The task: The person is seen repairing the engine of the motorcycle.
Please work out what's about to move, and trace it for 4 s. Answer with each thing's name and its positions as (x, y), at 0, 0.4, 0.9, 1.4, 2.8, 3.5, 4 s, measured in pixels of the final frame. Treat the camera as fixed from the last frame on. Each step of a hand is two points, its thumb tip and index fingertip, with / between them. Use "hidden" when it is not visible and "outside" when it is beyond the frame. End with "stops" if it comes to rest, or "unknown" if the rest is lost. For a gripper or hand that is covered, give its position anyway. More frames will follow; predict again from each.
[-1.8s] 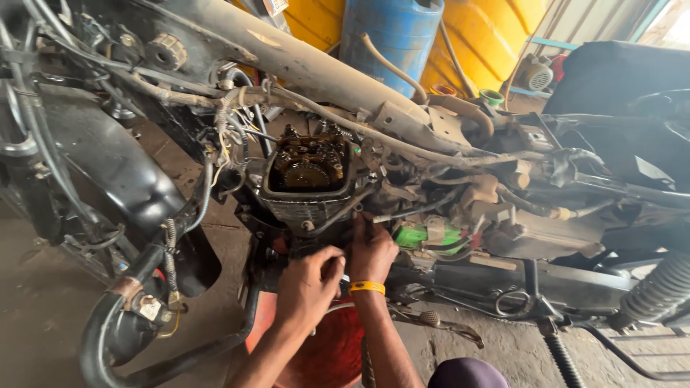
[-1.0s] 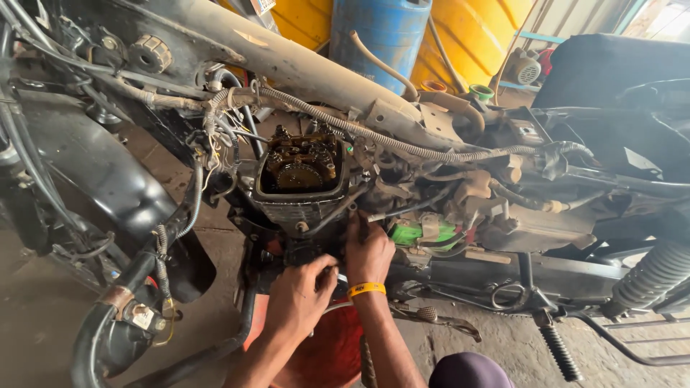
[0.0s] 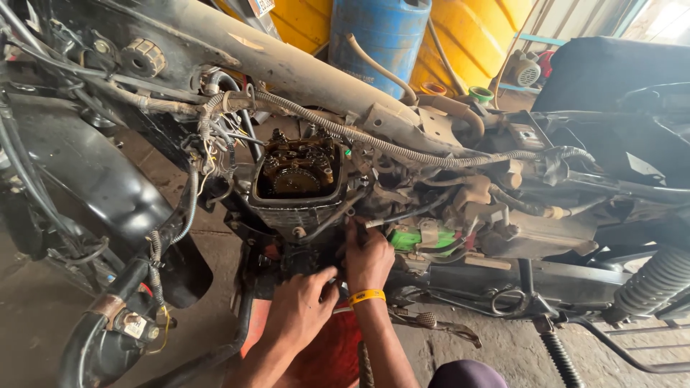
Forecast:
left hand: (335, 286)/(334, 272) (335, 294)/(335, 279) (329, 308)/(329, 297) (330, 312)/(331, 302) (332, 315)/(332, 311) (334, 315)/(333, 318) (334, 314)/(335, 318)

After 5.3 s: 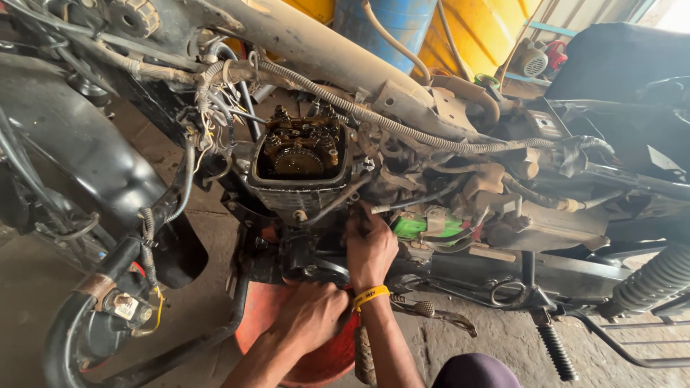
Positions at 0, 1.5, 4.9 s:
left hand: (335, 306)/(336, 308) (338, 311)/(337, 313) (322, 299)/(325, 279)
right hand: (353, 216)/(359, 201) (357, 210)/(360, 205) outside

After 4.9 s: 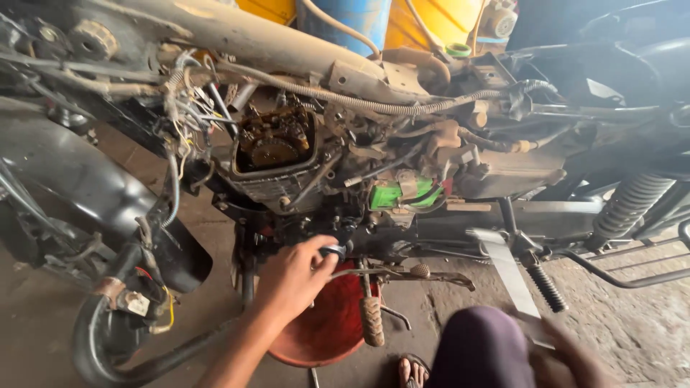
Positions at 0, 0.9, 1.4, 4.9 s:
slim metal hand tool: (511, 278) (348, 216) (353, 208) hidden
left hand: (333, 255)/(333, 240) (338, 255)/(331, 242) (331, 261)/(328, 245) (349, 203)/(344, 203)
right hand: (523, 387)/(518, 355) (355, 249)/(358, 223) (355, 233)/(360, 211) (436, 297)/(421, 270)

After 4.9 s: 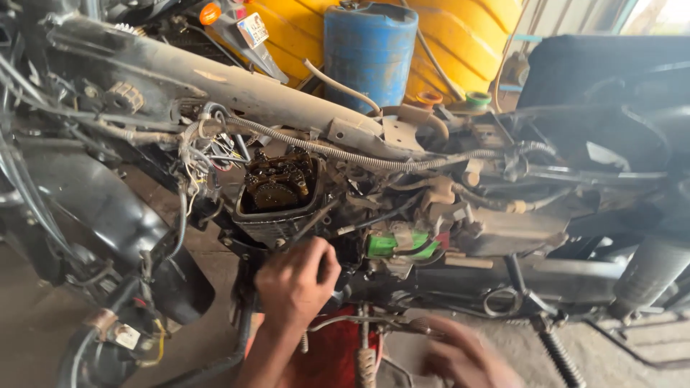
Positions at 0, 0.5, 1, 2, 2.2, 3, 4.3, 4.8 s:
left hand: (326, 239)/(321, 239) (320, 194)/(321, 184) (331, 228)/(338, 203) (327, 252)/(321, 243) (329, 244)/(321, 248) (330, 243)/(322, 252) (320, 277)/(334, 253) (323, 260)/(328, 246)
right hand: (413, 341)/(402, 310) (330, 254)/(335, 236) (342, 250)/(334, 248) (352, 257)/(341, 261) (346, 264)/(340, 246) (346, 268)/(337, 254) (345, 257)/(340, 247) (345, 259)/(337, 252)

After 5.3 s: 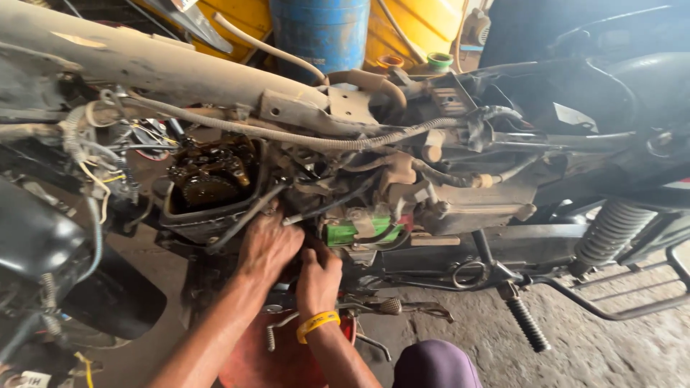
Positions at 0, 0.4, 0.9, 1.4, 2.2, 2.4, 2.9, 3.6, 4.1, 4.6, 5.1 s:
left hand: (286, 231)/(282, 233) (287, 228)/(289, 228) (285, 234)/(283, 228) (285, 235)/(282, 233) (284, 223)/(280, 234) (284, 222)/(276, 233) (288, 225)/(284, 233) (282, 221)/(280, 230) stops
right hand: (310, 248)/(306, 235) (311, 257)/(305, 241) (306, 254)/(291, 242) (304, 252)/(294, 228) (284, 248)/(279, 233) (284, 247)/(285, 227) (290, 247)/(282, 228) (298, 250)/(290, 236) (264, 273)/(267, 250) (245, 275)/(264, 263) (251, 273)/(256, 266)

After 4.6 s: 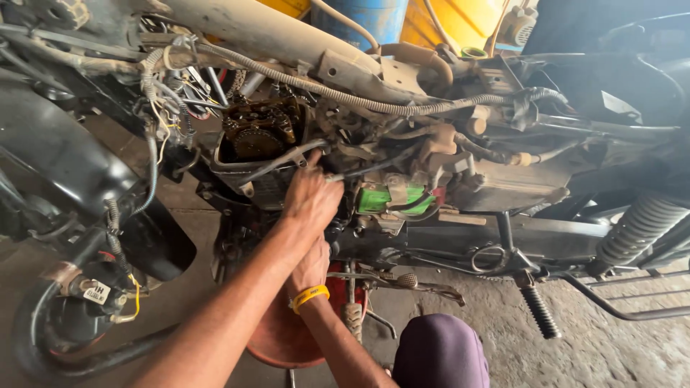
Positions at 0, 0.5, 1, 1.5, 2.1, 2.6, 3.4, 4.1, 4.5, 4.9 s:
right hand: (284, 236)/(300, 228) (292, 233)/(295, 228) (309, 232)/(314, 213) (323, 223)/(327, 204) (316, 218)/(316, 201) (317, 214)/(323, 200) (322, 217)/(325, 203) (327, 221)/(333, 202) (323, 216)/(330, 201) (323, 216)/(329, 200)

